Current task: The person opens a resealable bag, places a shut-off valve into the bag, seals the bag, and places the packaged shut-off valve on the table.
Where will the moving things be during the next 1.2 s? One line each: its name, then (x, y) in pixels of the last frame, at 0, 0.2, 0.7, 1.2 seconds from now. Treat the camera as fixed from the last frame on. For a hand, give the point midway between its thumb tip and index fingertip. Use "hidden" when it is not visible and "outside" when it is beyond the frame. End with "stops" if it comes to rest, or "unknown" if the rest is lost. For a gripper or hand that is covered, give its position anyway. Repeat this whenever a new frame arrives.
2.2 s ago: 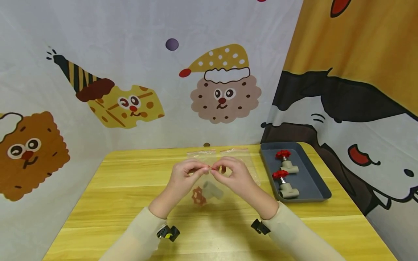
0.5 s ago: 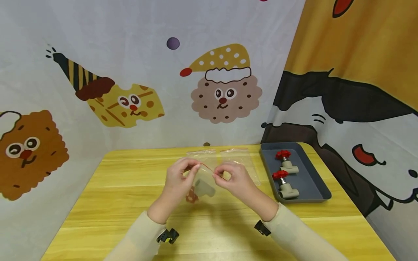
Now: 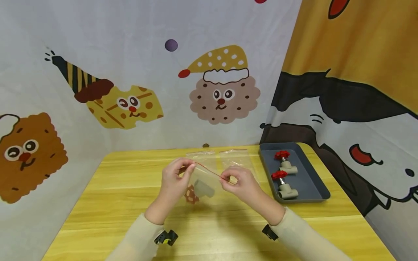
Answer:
right hand: (221, 182) (223, 182) (229, 185) (231, 187)

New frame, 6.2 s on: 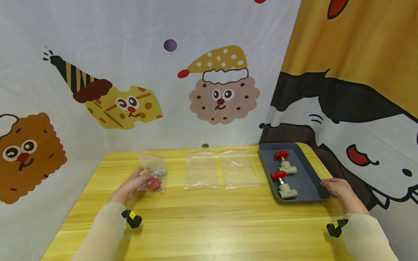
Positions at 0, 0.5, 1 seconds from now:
left hand: (150, 172) (133, 171) (127, 175)

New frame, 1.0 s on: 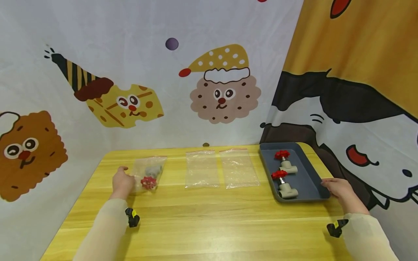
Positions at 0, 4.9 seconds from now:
clear zip bag with red seal: (201, 170) (192, 168)
left hand: (128, 173) (182, 161)

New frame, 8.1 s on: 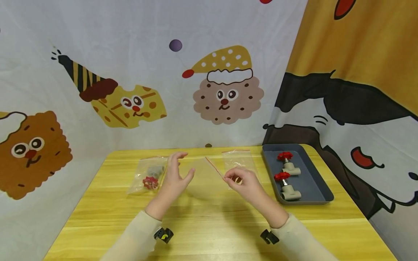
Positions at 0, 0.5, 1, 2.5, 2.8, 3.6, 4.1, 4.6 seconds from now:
clear zip bag with red seal: (202, 180) (198, 181) (198, 181) (208, 183) (208, 183) (201, 189) (202, 188) (201, 192)
left hand: (194, 163) (214, 178) (214, 181) (197, 184) (202, 176) (208, 166) stops
right hand: (224, 180) (219, 184) (217, 184) (229, 176) (230, 178) (222, 184) (218, 179) (215, 184)

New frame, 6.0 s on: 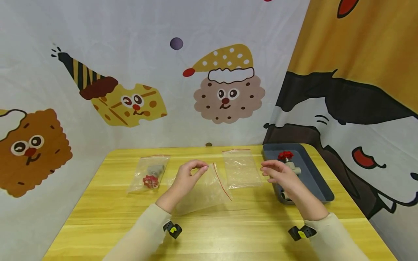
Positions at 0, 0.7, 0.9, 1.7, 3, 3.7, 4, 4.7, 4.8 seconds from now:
beige shut-off valve with red handwheel: (287, 188) (287, 188) (287, 186) (286, 185) (286, 181) (284, 169) (279, 169) (269, 171) (268, 171)
right hand: (264, 166) (287, 176) (287, 179) (285, 188) (288, 184) (285, 174) (280, 174) (271, 174) (271, 173)

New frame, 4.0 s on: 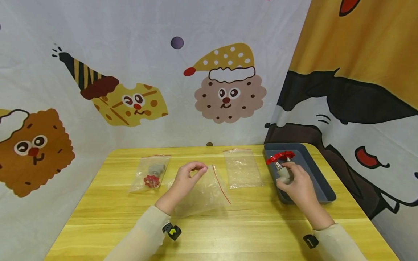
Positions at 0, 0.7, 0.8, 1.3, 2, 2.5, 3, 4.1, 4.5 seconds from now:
beige shut-off valve with red handwheel: (280, 169) (271, 171) (269, 171) (261, 174) (248, 176) (238, 174) (231, 178) (221, 182) (217, 183)
right hand: (281, 174) (273, 173) (272, 173) (268, 171) (258, 173) (248, 178) (238, 183) (228, 178) (224, 180)

